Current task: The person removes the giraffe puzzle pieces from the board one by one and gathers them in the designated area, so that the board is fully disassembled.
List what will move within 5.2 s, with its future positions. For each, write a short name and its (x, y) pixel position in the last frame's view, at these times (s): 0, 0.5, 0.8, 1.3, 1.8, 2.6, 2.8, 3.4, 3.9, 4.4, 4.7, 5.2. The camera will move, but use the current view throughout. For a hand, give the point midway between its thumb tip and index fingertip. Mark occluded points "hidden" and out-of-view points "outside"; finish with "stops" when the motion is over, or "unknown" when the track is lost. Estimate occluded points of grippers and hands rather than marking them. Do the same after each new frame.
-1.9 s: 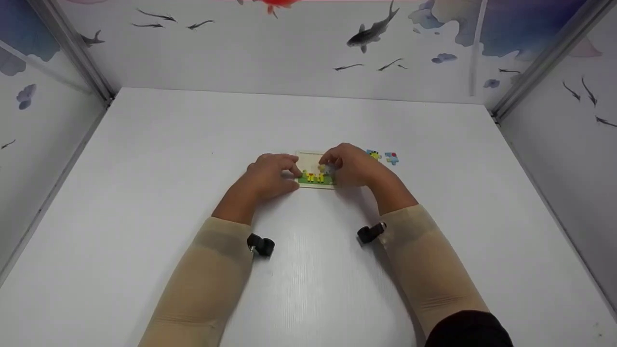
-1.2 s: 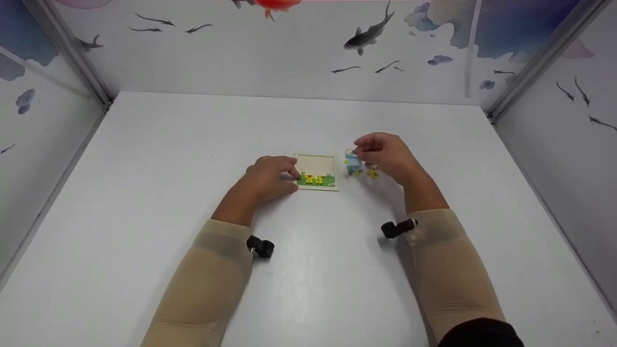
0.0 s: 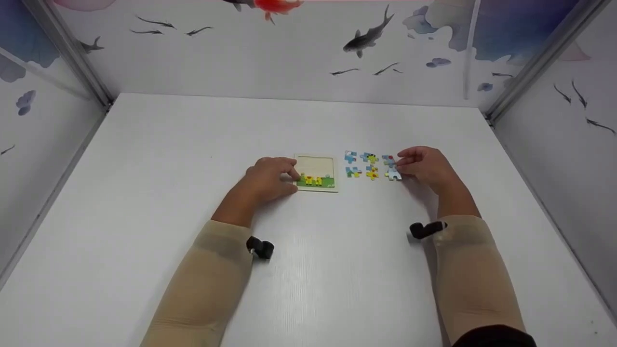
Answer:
green corner puzzle piece with yellow patch: (303, 180) (303, 180) (303, 180) (303, 180) (303, 180) (302, 181) (303, 181) (303, 180) (302, 180) (312, 172) (339, 172) (353, 183)
right hand: (401, 165) (392, 158) (363, 153) (316, 155) (311, 169) (309, 181) (309, 182) (310, 183) (310, 176) (321, 166) (346, 168) (359, 180)

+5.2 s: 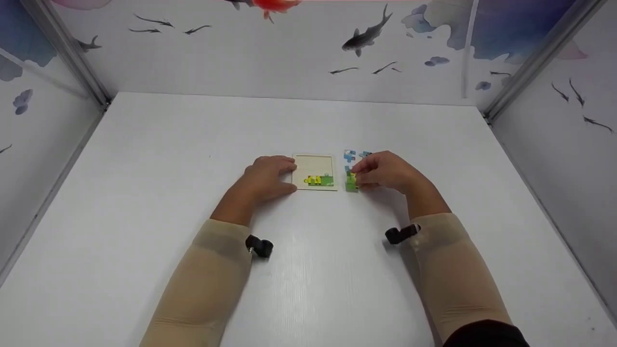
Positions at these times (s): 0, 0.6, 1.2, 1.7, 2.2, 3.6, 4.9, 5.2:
yellow and green giraffe legs puzzle piece: (314, 180) (314, 180) (314, 180) (314, 180) (313, 181) (313, 179) (373, 183) (373, 184)
right hand: (358, 179) (362, 181) (348, 173) (316, 172) (321, 181) (321, 177) (380, 176) (380, 178)

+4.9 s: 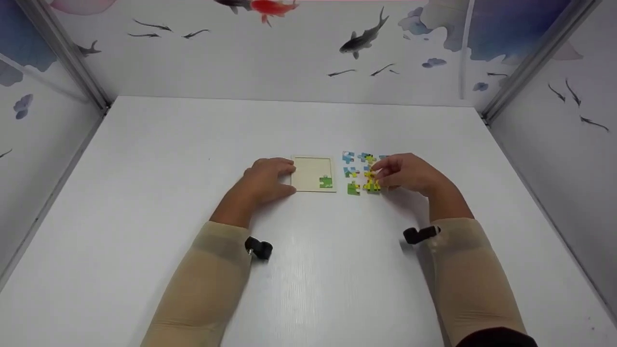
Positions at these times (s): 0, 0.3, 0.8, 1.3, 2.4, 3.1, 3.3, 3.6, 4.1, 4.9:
green corner puzzle piece: (326, 182) (326, 182) (326, 182) (326, 182) (324, 182) (325, 181) (326, 180) (328, 180) (368, 175) (391, 188)
right hand: (379, 178) (378, 180) (377, 177) (350, 174) (328, 184) (330, 186) (331, 183) (335, 176) (370, 168) (397, 179)

